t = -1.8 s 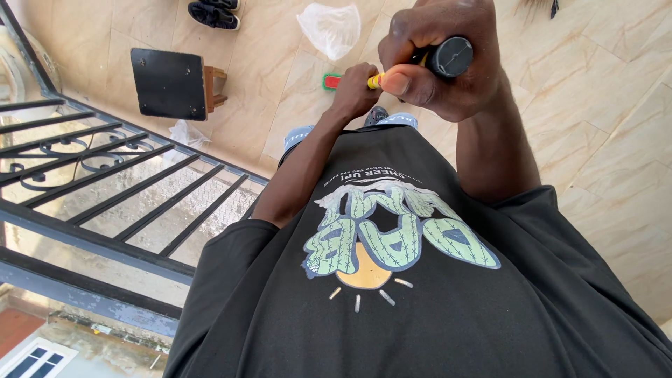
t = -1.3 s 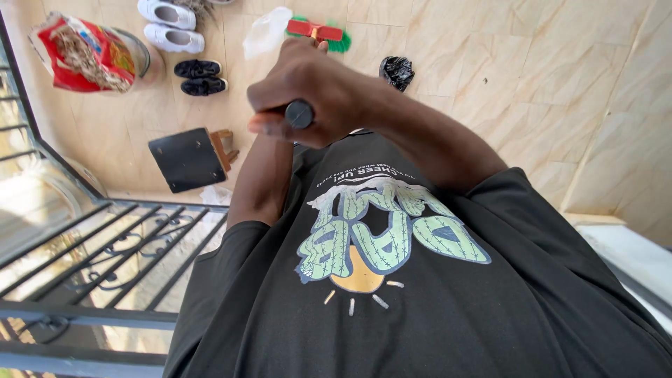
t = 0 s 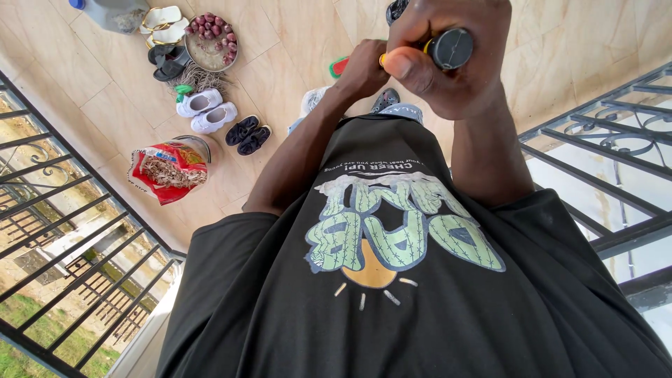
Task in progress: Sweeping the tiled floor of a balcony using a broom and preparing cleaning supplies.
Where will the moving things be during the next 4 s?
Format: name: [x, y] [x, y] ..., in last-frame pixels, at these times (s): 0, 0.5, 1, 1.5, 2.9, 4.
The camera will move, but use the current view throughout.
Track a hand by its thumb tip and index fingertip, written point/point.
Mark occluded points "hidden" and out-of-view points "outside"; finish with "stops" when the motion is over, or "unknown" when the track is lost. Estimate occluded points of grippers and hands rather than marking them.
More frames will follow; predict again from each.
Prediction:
broom with yellow handle and red-green head: [384, 60] [420, 20] [409, 6] outside outside outside
left hand: [394, 66]/[393, 59] [426, 20]/[416, 33] outside/[432, 5] outside outside outside
right hand: [394, 78]/[403, 57] [460, 34]/outside [408, 15]/[415, 19] outside/[431, 7] outside outside

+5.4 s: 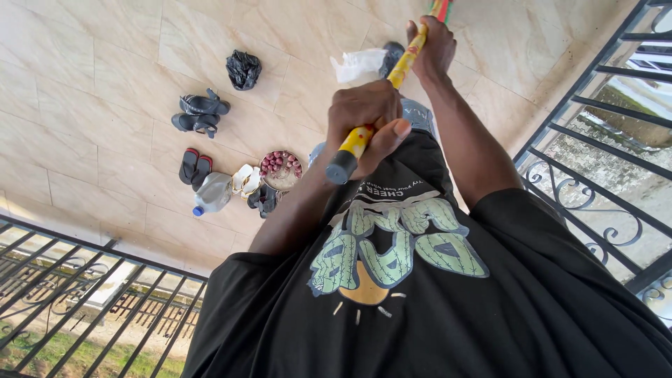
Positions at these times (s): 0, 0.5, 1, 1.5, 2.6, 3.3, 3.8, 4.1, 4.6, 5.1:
broom with yellow handle and red-green head: [410, 55] outside outside outside outside outside outside outside outside outside
left hand: [405, 120]/[371, 137] outside outside outside outside unknown
right hand: [405, 23]/[417, 24] outside/[431, 4] outside outside outside outside outside outside outside outside

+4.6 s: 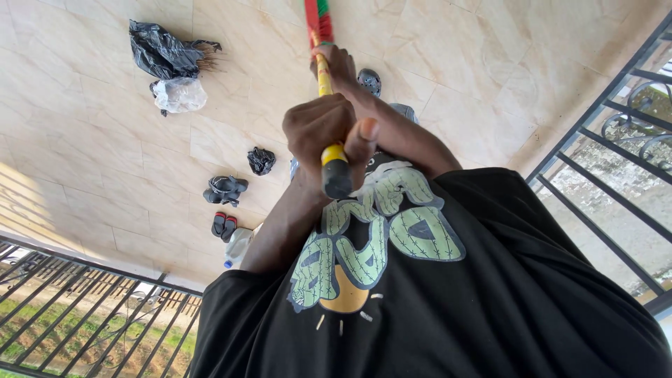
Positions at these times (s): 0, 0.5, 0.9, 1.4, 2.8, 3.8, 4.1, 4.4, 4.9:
broom with yellow handle and red-green head: [324, 79] [394, 48] [407, 23] [210, 43] [109, 99] [116, 53] [141, 38] [150, 31] outside
left hand: [362, 125]/[342, 143] [349, 122]/[338, 142] [355, 49]/[343, 74] [67, 75]/[124, 106] [27, 183]/[27, 197] outside outside outside outside/[4, 29]
right hand: [310, 60]/[315, 58] [402, 14]/[417, 3] [423, 2]/outside [247, 31]/[256, 19] [161, 74]/[169, 66] [194, 40]/[203, 31] [208, 31]/[217, 23] [221, 21]/[225, 11] outside

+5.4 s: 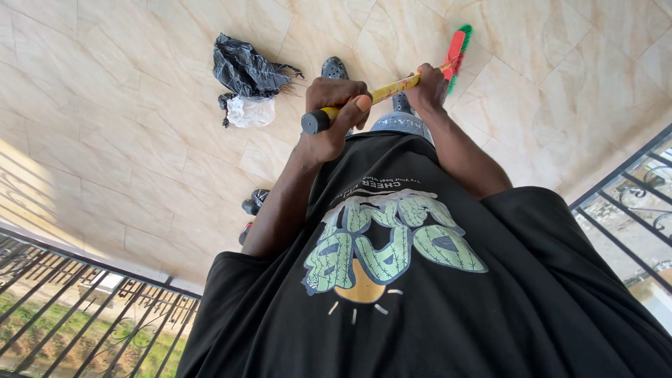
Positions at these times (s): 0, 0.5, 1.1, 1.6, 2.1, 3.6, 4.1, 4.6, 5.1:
broom with yellow handle and red-green head: [399, 86] [331, 55] [292, 31] [326, 13] [239, 54] outside outside outside outside
left hand: [362, 99]/[351, 121] [251, 62]/[252, 88] [166, 127]/[188, 139] [226, 13]/[237, 52] [218, 53]/[203, 96] outside outside outside outside
right hand: [409, 74]/[419, 73] [349, 40]/[362, 44] [326, 4]/outside [354, 9]/[366, 0] [251, 45]/[254, 46] outside outside outside outside

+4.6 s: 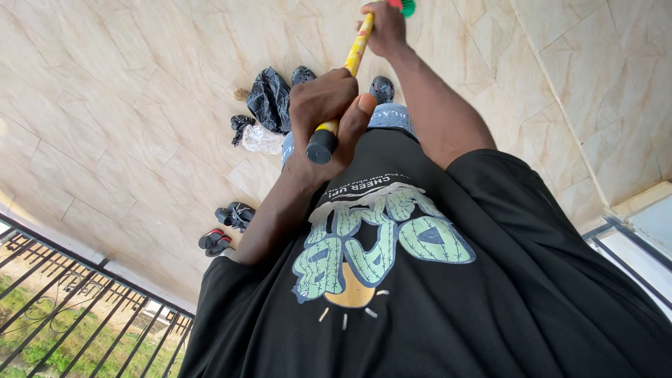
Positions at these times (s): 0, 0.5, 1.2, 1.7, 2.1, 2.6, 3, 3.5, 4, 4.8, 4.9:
broom with yellow handle and red-green head: [359, 47] [240, 82] [220, 61] [144, 76] outside outside outside outside outside outside outside
left hand: [371, 99]/[341, 122] [228, 134]/[210, 164] [114, 95]/[120, 123] [43, 124]/[37, 158] outside/[69, 10] outside outside unknown
right hand: [357, 22]/[365, 12] [248, 68]/[253, 57] [257, 47]/[264, 47] [186, 64]/[188, 53] outside outside outside outside outside outside outside

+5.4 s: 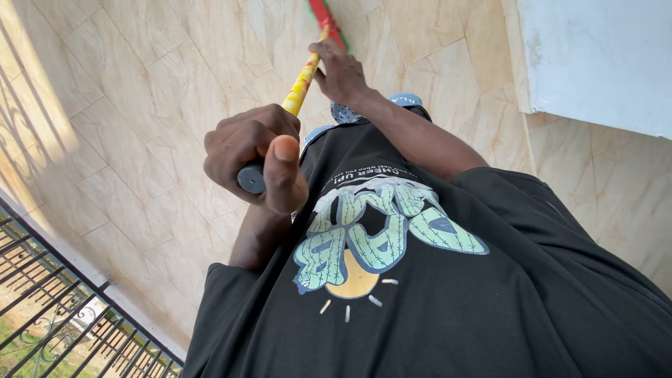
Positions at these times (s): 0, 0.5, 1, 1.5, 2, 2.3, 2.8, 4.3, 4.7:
broom with yellow handle and red-green head: [307, 73] [411, 8] outside outside outside outside outside outside outside
left hand: [288, 131]/[279, 157] [365, 22]/[356, 50] outside outside outside outside outside outside unknown
right hand: [316, 70]/[315, 46] [414, 2]/outside [291, 14]/outside outside unknown

